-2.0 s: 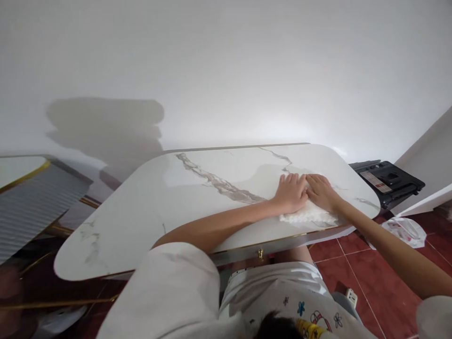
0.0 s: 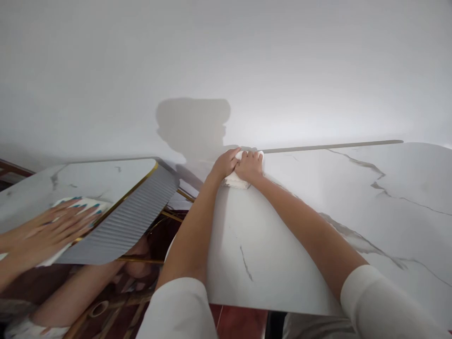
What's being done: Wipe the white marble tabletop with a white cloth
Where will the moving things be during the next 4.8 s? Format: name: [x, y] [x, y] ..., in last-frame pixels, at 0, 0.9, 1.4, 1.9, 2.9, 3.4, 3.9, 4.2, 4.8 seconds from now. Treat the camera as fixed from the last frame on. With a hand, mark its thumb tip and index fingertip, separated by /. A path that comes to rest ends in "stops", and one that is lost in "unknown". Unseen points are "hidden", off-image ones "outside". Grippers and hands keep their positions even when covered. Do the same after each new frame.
white cloth: [241, 169] [218, 215] [217, 247] [252, 238] [262, 165] [261, 170] [251, 215] [250, 247] [253, 231]
left hand: [237, 159]/[240, 149] [211, 206]/[222, 187] [211, 231]/[221, 209] [248, 219]/[254, 204] [257, 154]/[264, 147] [256, 159]/[261, 152] [246, 203]/[253, 188] [241, 232]/[248, 211] [250, 216]/[256, 202]
right hand: [239, 161]/[244, 154] [214, 210]/[223, 188] [215, 240]/[225, 211] [254, 224]/[255, 205] [262, 155]/[264, 151] [261, 161]/[264, 154] [252, 205]/[256, 190] [247, 237]/[252, 213] [256, 220]/[257, 206]

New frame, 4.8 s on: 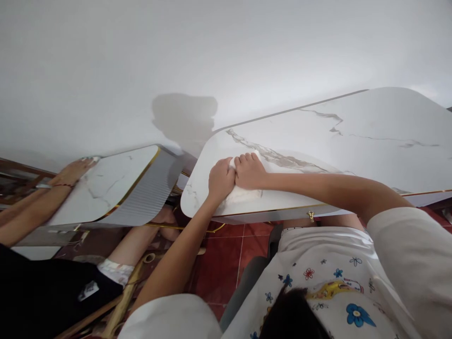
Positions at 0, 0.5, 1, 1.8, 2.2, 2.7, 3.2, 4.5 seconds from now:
white cloth: [237, 181] [249, 144] [247, 132] [266, 130] [268, 156] [268, 192] [296, 182] [282, 124]
left hand: [232, 169]/[237, 161] [241, 134]/[247, 127] [241, 123]/[247, 119] [260, 120]/[266, 116] [261, 144]/[267, 139] [261, 178]/[266, 164] [286, 163]/[291, 157] [278, 113]/[282, 108]
right hand: [236, 171]/[238, 163] [245, 134]/[248, 130] [244, 123]/[246, 120] [265, 119]/[267, 117] [267, 146]/[267, 139] [268, 179]/[266, 166] [295, 165]/[290, 157] [282, 113]/[283, 109]

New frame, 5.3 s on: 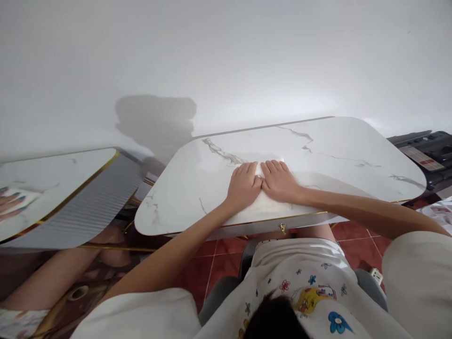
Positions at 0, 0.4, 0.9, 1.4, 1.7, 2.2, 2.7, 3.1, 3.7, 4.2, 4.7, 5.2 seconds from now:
white cloth: [261, 191] [291, 204] [296, 170] [282, 142] [282, 135] [281, 133] [284, 158] [289, 191] [329, 186] [313, 152] [303, 133] [302, 130]
left hand: [256, 176]/[260, 166] [284, 188]/[288, 176] [290, 157]/[293, 152] [277, 132]/[281, 130] [277, 125]/[281, 123] [277, 124]/[281, 120] [279, 146]/[282, 139] [283, 174]/[286, 162] [326, 170]/[326, 163] [311, 138]/[312, 136] [302, 122]/[304, 120] [300, 120]/[302, 116]
right hand: [262, 178]/[261, 168] [290, 190]/[283, 176] [293, 159]/[290, 150] [280, 132]/[280, 127] [280, 126]/[280, 121] [281, 125]/[280, 120] [284, 147]/[281, 139] [289, 175]/[285, 163] [329, 171]/[320, 159] [312, 139]/[308, 134] [304, 124]/[301, 119] [301, 119]/[299, 116]

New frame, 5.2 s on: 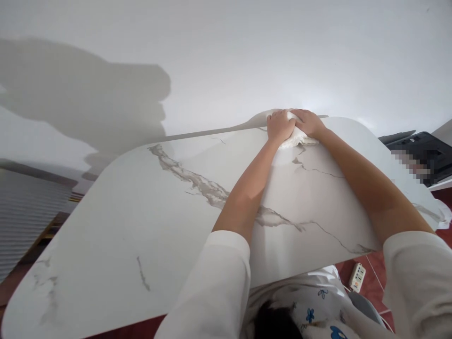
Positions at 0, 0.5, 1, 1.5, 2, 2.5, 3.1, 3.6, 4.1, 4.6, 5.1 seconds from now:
white cloth: [292, 132] [304, 154] [321, 195] [365, 216] [357, 177] [327, 141] [319, 132] [336, 165] [350, 204] [385, 211] [381, 177]
left hand: [290, 120]/[292, 115] [301, 142]/[300, 136] [315, 178]/[314, 166] [363, 200]/[352, 184] [357, 163]/[348, 154] [327, 129]/[326, 125] [321, 122]/[320, 117] [336, 150]/[332, 143] [352, 188]/[344, 175] [388, 193]/[375, 178] [385, 162]/[373, 152]
right hand: [290, 119]/[288, 114] [303, 141]/[298, 130] [318, 178]/[310, 160] [363, 199]/[345, 177] [353, 162]/[342, 149] [326, 128]/[320, 121] [321, 121]/[316, 115] [337, 149]/[327, 139] [351, 185]/[338, 166] [385, 192]/[367, 171] [381, 160]/[366, 148]

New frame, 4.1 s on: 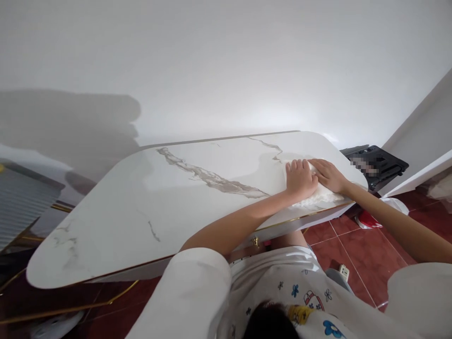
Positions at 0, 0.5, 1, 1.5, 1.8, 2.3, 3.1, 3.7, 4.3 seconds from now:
white cloth: [314, 187] [337, 190] [336, 170] [321, 150] [312, 143] [320, 144] [349, 172] [277, 199] [108, 243]
left hand: [312, 173]/[308, 166] [336, 176]/[329, 168] [335, 157]/[328, 153] [320, 140]/[316, 138] [312, 134]/[310, 133] [321, 134]/[318, 133] [350, 161]/[344, 156] [275, 183]/[280, 172] [107, 224]/[126, 196]
right hand: [313, 173]/[304, 162] [335, 176]/[324, 164] [334, 157]/[325, 151] [319, 141]/[314, 136] [311, 135]/[307, 131] [321, 135]/[314, 132] [349, 161]/[340, 157] [277, 183]/[275, 174] [109, 226]/[125, 207]

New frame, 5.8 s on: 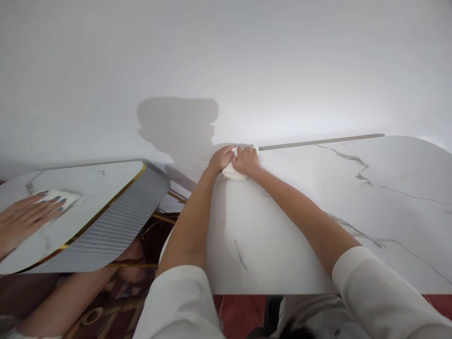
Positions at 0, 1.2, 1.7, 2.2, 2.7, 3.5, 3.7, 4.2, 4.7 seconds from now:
white cloth: [236, 164] [244, 258] [254, 195] [256, 165] [268, 159] [277, 197] [276, 230] [315, 252] [299, 190]
left hand: [233, 152]/[240, 148] [242, 231]/[247, 214] [251, 179]/[254, 173] [254, 149]/[257, 153] [266, 142]/[267, 149] [276, 179]/[278, 174] [276, 206]/[277, 194] [309, 229]/[309, 218] [297, 174]/[298, 177]
right hand: [235, 156]/[240, 150] [243, 244]/[249, 219] [253, 185]/[256, 175] [257, 156]/[258, 152] [267, 150]/[269, 144] [279, 184]/[279, 176] [279, 209]/[278, 196] [314, 233]/[304, 214] [299, 178]/[296, 172]

